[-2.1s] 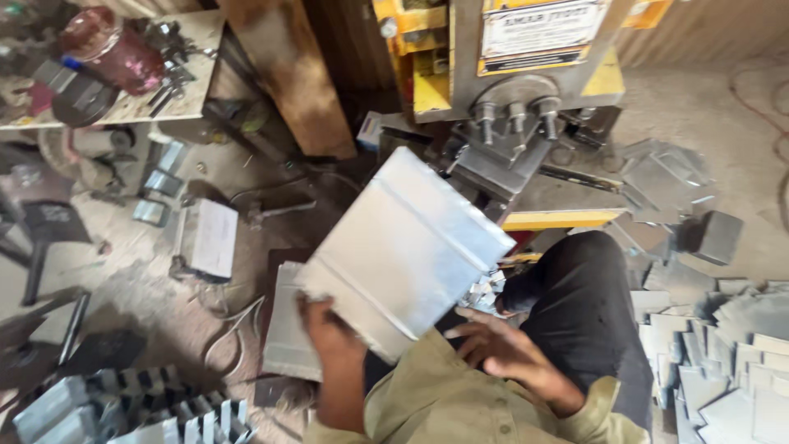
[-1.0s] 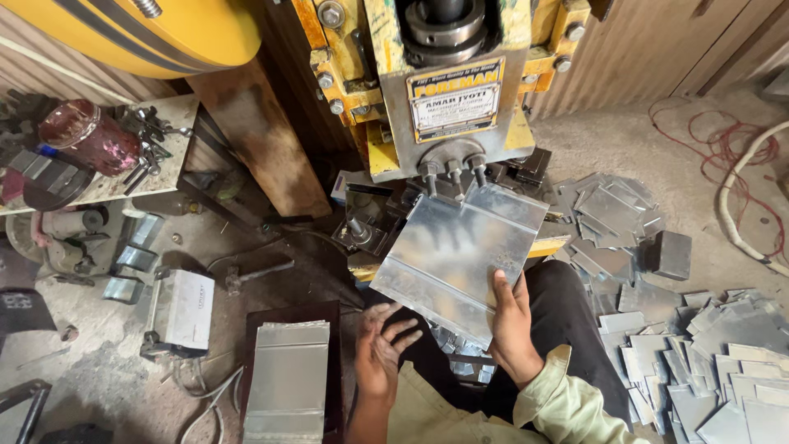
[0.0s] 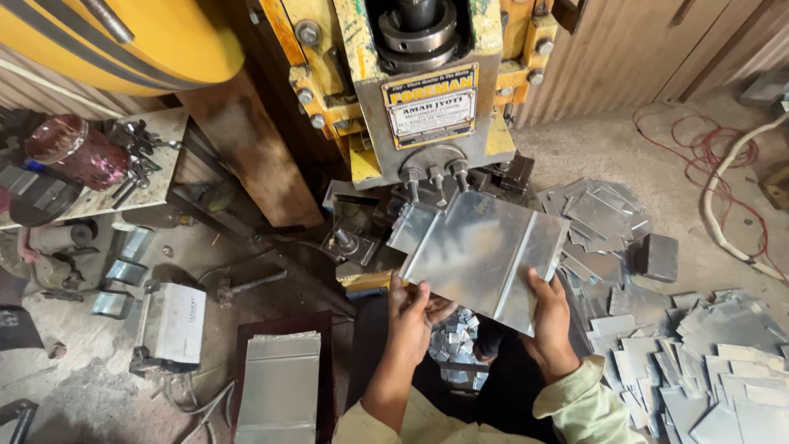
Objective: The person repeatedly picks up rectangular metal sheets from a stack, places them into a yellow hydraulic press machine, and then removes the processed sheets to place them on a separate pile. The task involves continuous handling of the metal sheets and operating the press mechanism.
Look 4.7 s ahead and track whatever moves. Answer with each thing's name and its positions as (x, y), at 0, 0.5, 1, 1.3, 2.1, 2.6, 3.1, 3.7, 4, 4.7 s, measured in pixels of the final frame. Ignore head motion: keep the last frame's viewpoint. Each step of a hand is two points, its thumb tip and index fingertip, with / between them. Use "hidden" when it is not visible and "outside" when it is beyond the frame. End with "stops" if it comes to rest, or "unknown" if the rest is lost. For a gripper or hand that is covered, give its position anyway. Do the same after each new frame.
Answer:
ribbed metal sheet: (481, 255) (481, 260) (469, 307) (475, 319) (448, 273) (446, 264) (459, 304) (472, 258) (471, 254) (489, 350)
left hand: (423, 286)/(405, 267) (413, 278)/(413, 271) (389, 323)/(395, 302) (415, 361)/(404, 333) (402, 325)/(406, 315) (399, 312)/(404, 299) (376, 289)/(391, 268) (414, 285)/(424, 287) (414, 275)/(429, 272) (411, 319)/(426, 312)
right hand: (534, 273)/(524, 260) (530, 280)/(525, 265) (557, 263)/(519, 265) (582, 331)/(524, 309) (481, 297)/(478, 286) (478, 281)/(476, 267) (514, 278)/(495, 274) (537, 273)/(526, 263) (538, 265)/(531, 254) (547, 361)/(536, 344)

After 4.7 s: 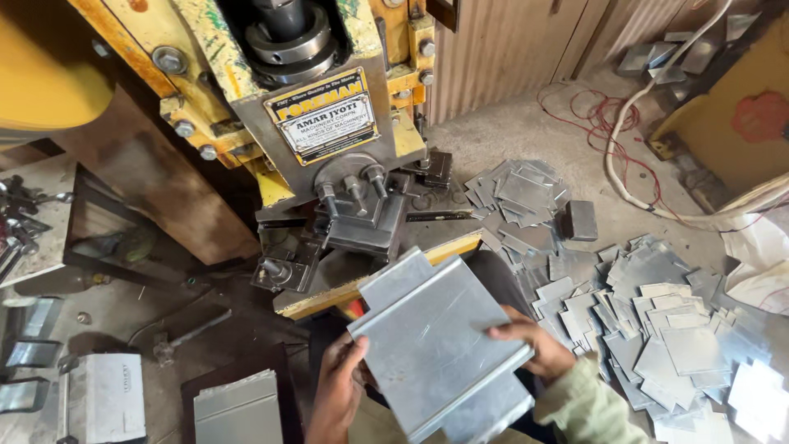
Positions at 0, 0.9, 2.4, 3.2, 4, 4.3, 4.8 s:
ribbed metal sheet: (239, 417) outside (352, 363) (362, 288) (412, 312) (398, 282) (392, 271)
left hand: (359, 337)/(375, 326) (291, 420)/(254, 410) (328, 335)/(309, 305) (285, 363)/(286, 351) (346, 317)/(354, 303) (352, 312)/(373, 302) (349, 297)/(373, 289)
right hand: (496, 347)/(484, 332) (554, 264)/(543, 255) (432, 355)/(428, 331) (435, 263)/(430, 252) (475, 241)/(444, 252) (494, 273)/(472, 261) (471, 265)/(464, 253)

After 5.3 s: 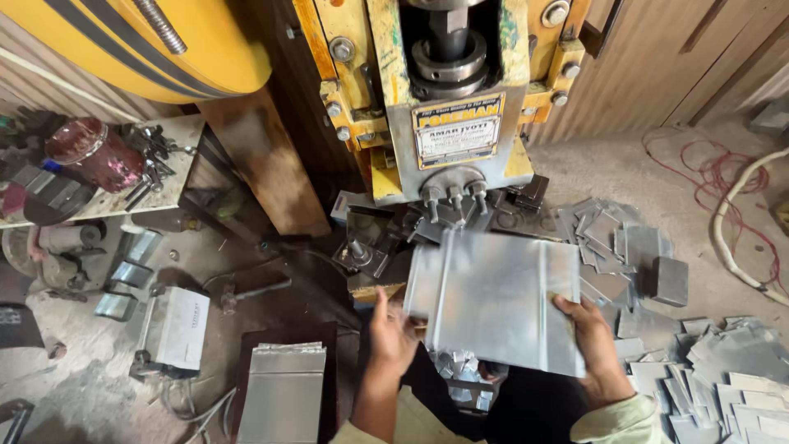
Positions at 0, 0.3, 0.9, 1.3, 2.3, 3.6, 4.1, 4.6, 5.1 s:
ribbed metal sheet: (493, 302) (480, 315) (462, 283) (464, 283) (489, 277) (488, 279) (489, 275) (511, 380) (658, 219)
left hand: (378, 287)/(418, 304) (395, 333)/(413, 321) (417, 327)/(419, 310) (417, 324)/(424, 310) (430, 290)/(437, 282) (424, 295)/(438, 288) (423, 295)/(429, 292) (402, 339)/(439, 338) (355, 347)/(359, 335)
right hand: (558, 292)/(548, 286) (575, 277)/(527, 277) (499, 295)/(490, 283) (499, 296)/(492, 285) (570, 287)/(542, 283) (557, 285)/(539, 281) (559, 283)/(538, 278) (567, 368)/(557, 354) (666, 301)/(656, 297)

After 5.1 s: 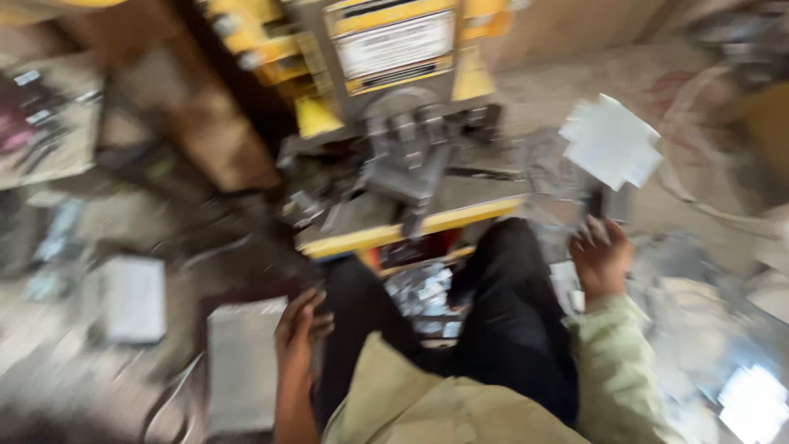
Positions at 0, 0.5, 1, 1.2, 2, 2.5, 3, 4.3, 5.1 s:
ribbed metal sheet: (244, 368) (244, 368) (236, 370) (232, 375) (234, 364) (230, 363) (236, 365) (241, 371) (446, 272)
left hand: (307, 308)/(311, 294) (245, 340)/(195, 355) (289, 363)/(253, 337) (269, 363)/(251, 339) (251, 346)/(192, 356) (292, 316)/(253, 295) (294, 317)/(267, 297) (281, 358)/(270, 331) (359, 295)/(364, 282)
right hand: (615, 225)/(605, 221) (560, 238)/(555, 236) (530, 250)/(524, 245) (523, 245)/(516, 243) (507, 248)/(499, 244) (504, 248)/(496, 246) (506, 248)/(497, 247) (502, 249)/(493, 248) (487, 303)/(480, 287)

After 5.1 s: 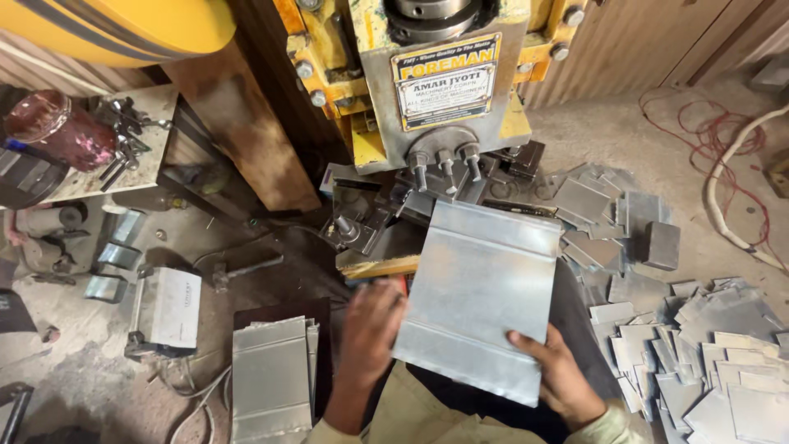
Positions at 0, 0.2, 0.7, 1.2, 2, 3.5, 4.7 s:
ribbed metal sheet: (478, 300) (463, 294) (447, 264) (451, 263) (496, 256) (493, 247) (453, 250)
left hand: (394, 314)/(401, 301) (327, 318)/(322, 305) (331, 322)/(327, 312) (328, 317)/(324, 305) (422, 278)/(432, 271) (410, 266)/(425, 266) (407, 297)/(414, 280)
right hand: (516, 336)/(509, 321) (502, 319)/(492, 308) (479, 279)/(470, 272) (482, 275)/(471, 269) (567, 288)/(533, 278) (533, 272)/(525, 266) (498, 257)/(493, 243)

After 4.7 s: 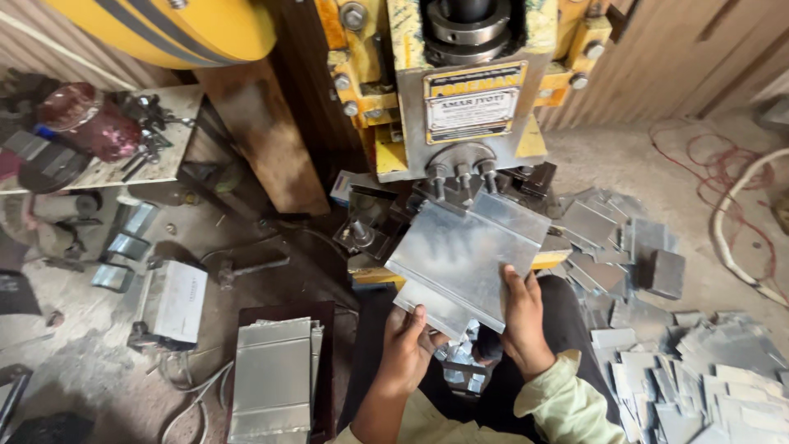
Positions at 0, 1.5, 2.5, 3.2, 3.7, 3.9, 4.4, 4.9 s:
ribbed metal sheet: (466, 261) (490, 260) (625, 248) hidden hidden hidden hidden hidden
ribbed metal sheet: (271, 382) (271, 382) (271, 382) (271, 375) (274, 373) (269, 376) (269, 377) (416, 362)
left hand: (420, 305)/(427, 289) (434, 280)/(437, 281) (410, 313)/(432, 300) (285, 357)/(230, 357) (299, 356)/(243, 356) (297, 352)/(241, 355) (319, 359)/(294, 333) (361, 388)/(358, 382)
right hand: (510, 270)/(505, 257) (554, 277)/(534, 268) (677, 285)/(663, 260) (540, 297)/(540, 284) (529, 297)/(526, 288) (530, 296)/(526, 288) (532, 298)/(525, 291) (513, 329)/(497, 346)

